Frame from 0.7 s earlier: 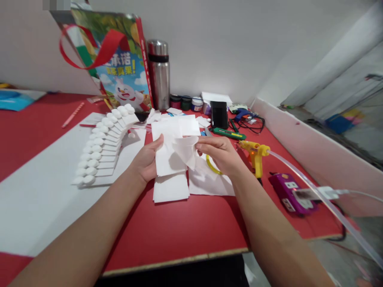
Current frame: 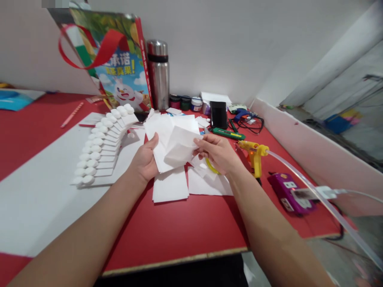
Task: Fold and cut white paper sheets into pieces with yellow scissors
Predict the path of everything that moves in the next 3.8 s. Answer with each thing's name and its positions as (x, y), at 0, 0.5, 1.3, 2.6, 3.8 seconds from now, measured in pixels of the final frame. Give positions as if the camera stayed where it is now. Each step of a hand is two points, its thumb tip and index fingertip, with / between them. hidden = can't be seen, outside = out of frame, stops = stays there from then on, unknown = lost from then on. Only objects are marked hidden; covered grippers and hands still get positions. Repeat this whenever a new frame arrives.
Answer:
bundle of narrow white paper sheets: (162, 143) (171, 171) (178, 164) (175, 153) (185, 163)
narrow white paper sheet: (181, 146) (181, 162) (182, 158) hidden hidden
narrow white paper sheet: hidden hidden (206, 175) (196, 149) (189, 158)
left hand: (160, 133)/(176, 136) (182, 147)/(197, 147) (183, 148)/(193, 148) (171, 139)/(187, 142) (182, 141)/(198, 141)
right hand: (194, 141)/(199, 145) (193, 142)/(197, 148) (193, 139)/(198, 147) (213, 131)/(215, 129) (199, 136)/(200, 139)

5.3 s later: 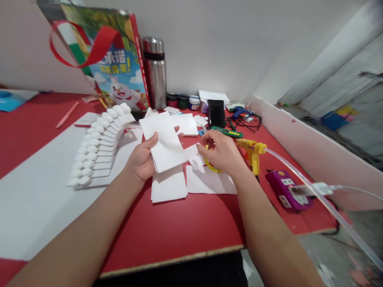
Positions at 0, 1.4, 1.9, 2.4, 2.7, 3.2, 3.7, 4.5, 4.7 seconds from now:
bundle of narrow white paper sheets: (164, 143) (182, 163) (182, 162) (164, 143) (164, 143) (174, 165) (172, 174) (185, 166) (178, 151)
narrow white paper sheet: (194, 155) (183, 149) (182, 150) hidden hidden hidden hidden hidden hidden
narrow white paper sheet: (210, 181) (210, 181) (210, 181) (210, 181) (214, 182) (189, 168) (195, 170) (188, 163) (179, 151)
left hand: (160, 131)/(174, 130) (175, 138)/(193, 142) (177, 143)/(189, 145) (155, 129)/(174, 129) (157, 130)/(173, 130) (180, 144)/(196, 150) (181, 144)/(197, 149) (186, 147)/(195, 152) (175, 138)/(188, 141)
right hand: (198, 149)/(201, 146) (192, 144)/(195, 141) (190, 140)/(193, 140) (197, 168)/(194, 157) (201, 176)/(201, 178) (208, 136)/(189, 129) (190, 144)/(191, 143) (189, 141)/(192, 140) (192, 134)/(198, 130)

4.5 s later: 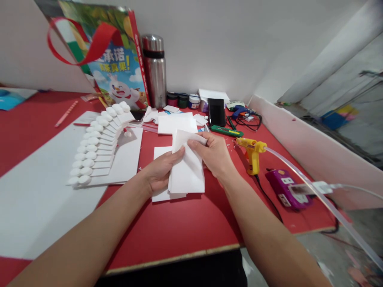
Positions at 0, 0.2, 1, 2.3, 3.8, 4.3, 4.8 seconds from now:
bundle of narrow white paper sheets: (185, 165) (178, 150) (169, 170) (177, 144) (173, 164) (175, 159) (165, 144)
stack of narrow white paper sheets: (163, 191) (163, 191) (163, 191) (178, 140) (171, 164) (174, 158) (164, 143)
thick stack of folded white paper: (177, 122) (177, 122) (177, 122) (177, 122) (174, 119) (176, 109) (190, 97)
narrow white paper sheet: (188, 162) (179, 150) hidden hidden hidden hidden hidden
left hand: (186, 146)/(196, 151) (175, 137)/(188, 140) (162, 148)/(164, 136) (166, 136)/(162, 128) (176, 203)/(183, 176) (168, 182)/(184, 176) (166, 170)/(178, 150)
right hand: (189, 140)/(192, 140) (192, 133)/(198, 129) (174, 169)/(180, 169) (186, 153)/(189, 147) (187, 137)/(183, 125) (188, 121)/(185, 120) (202, 114)/(198, 108)

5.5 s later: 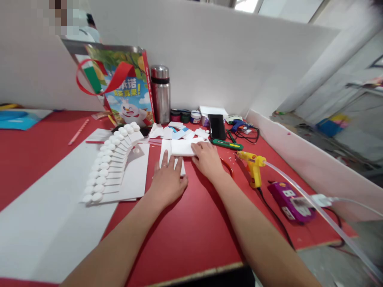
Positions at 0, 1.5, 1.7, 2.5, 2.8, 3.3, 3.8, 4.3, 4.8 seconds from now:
bundle of narrow white paper sheets: (171, 159) hidden (177, 167) stops
thick stack of folded white paper: (187, 147) hidden hidden hidden hidden hidden hidden (197, 157) (197, 157)
large white paper sheet: hidden (184, 150) (176, 144) (188, 180) (188, 158) (193, 168) (195, 165) (197, 173) (195, 174)
left hand: (185, 174)/(181, 157) (177, 150)/(172, 146) (163, 142)/(160, 140) (182, 165)/(182, 155) (174, 149)/(176, 150) (184, 163)/(181, 158) (181, 163)/(181, 155) (176, 167)/(179, 164) (169, 157)/(177, 165)
right hand: (195, 153)/(193, 145) (203, 145)/(203, 139) (199, 156)/(202, 127) (200, 142)/(195, 160) (200, 148)/(201, 144) (206, 167)/(204, 163) (210, 164)/(207, 156) (216, 160)/(216, 162) (221, 157)/(213, 160)

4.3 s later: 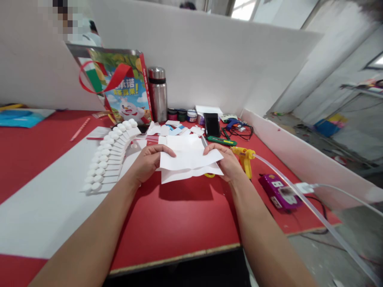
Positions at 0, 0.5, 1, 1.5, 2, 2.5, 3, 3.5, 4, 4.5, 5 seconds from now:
yellow and red scissors: (210, 175) (210, 175) (210, 175) (210, 175) (210, 175) (210, 175) (210, 175) (210, 175) (210, 175) (210, 175) (208, 156)
large white paper sheet: (189, 163) (187, 164) (186, 162) (184, 163) (186, 160) (186, 155) (187, 156) (191, 163) (186, 173) (183, 171) (177, 152)
left hand: (170, 157)/(173, 155) (163, 148)/(171, 156) (176, 156)/(173, 151) (176, 149)/(176, 152) (185, 159)/(181, 151) (177, 159)/(176, 147) (176, 159)/(176, 154) (170, 158)/(177, 169) (189, 180)/(188, 180) (192, 178)/(187, 177) (181, 162)/(179, 163)
right hand: (206, 151)/(207, 153) (211, 148)/(204, 152) (200, 158)/(201, 148) (192, 161)/(200, 158) (190, 160)/(200, 158) (195, 159)/(195, 150) (202, 160)/(200, 155) (208, 153)/(209, 155) (200, 158)/(200, 161) (194, 157)/(196, 153) (211, 166)/(214, 159)

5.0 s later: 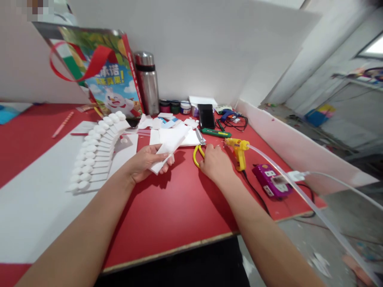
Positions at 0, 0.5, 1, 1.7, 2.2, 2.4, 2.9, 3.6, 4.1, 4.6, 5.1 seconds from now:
yellow and red scissors: (202, 149) (223, 173) (207, 176) (202, 174) (204, 176) (205, 177) (208, 182) (200, 131) (207, 137) (206, 141) (208, 141)
large white paper sheet: (170, 146) (171, 144) (170, 141) (177, 149) (180, 152) (180, 152) (168, 167) (176, 181) stops
left hand: (174, 155)/(172, 157) (175, 147)/(171, 155) (174, 146)/(172, 150) (182, 154)/(179, 158) (185, 157)/(181, 162) (186, 158)/(182, 163) (184, 164)/(180, 168) (161, 142)/(162, 134) (174, 142)/(171, 140) (167, 139)/(166, 143) (173, 144)/(169, 143)
right hand: (206, 159)/(208, 151) (214, 187)/(218, 182) (198, 183)/(213, 187) (192, 186)/(206, 185) (195, 188)/(207, 189) (196, 188)/(211, 190) (197, 190)/(215, 196) (198, 136)/(202, 137) (204, 138)/(208, 143) (204, 144)/(209, 146) (205, 144)/(210, 147)

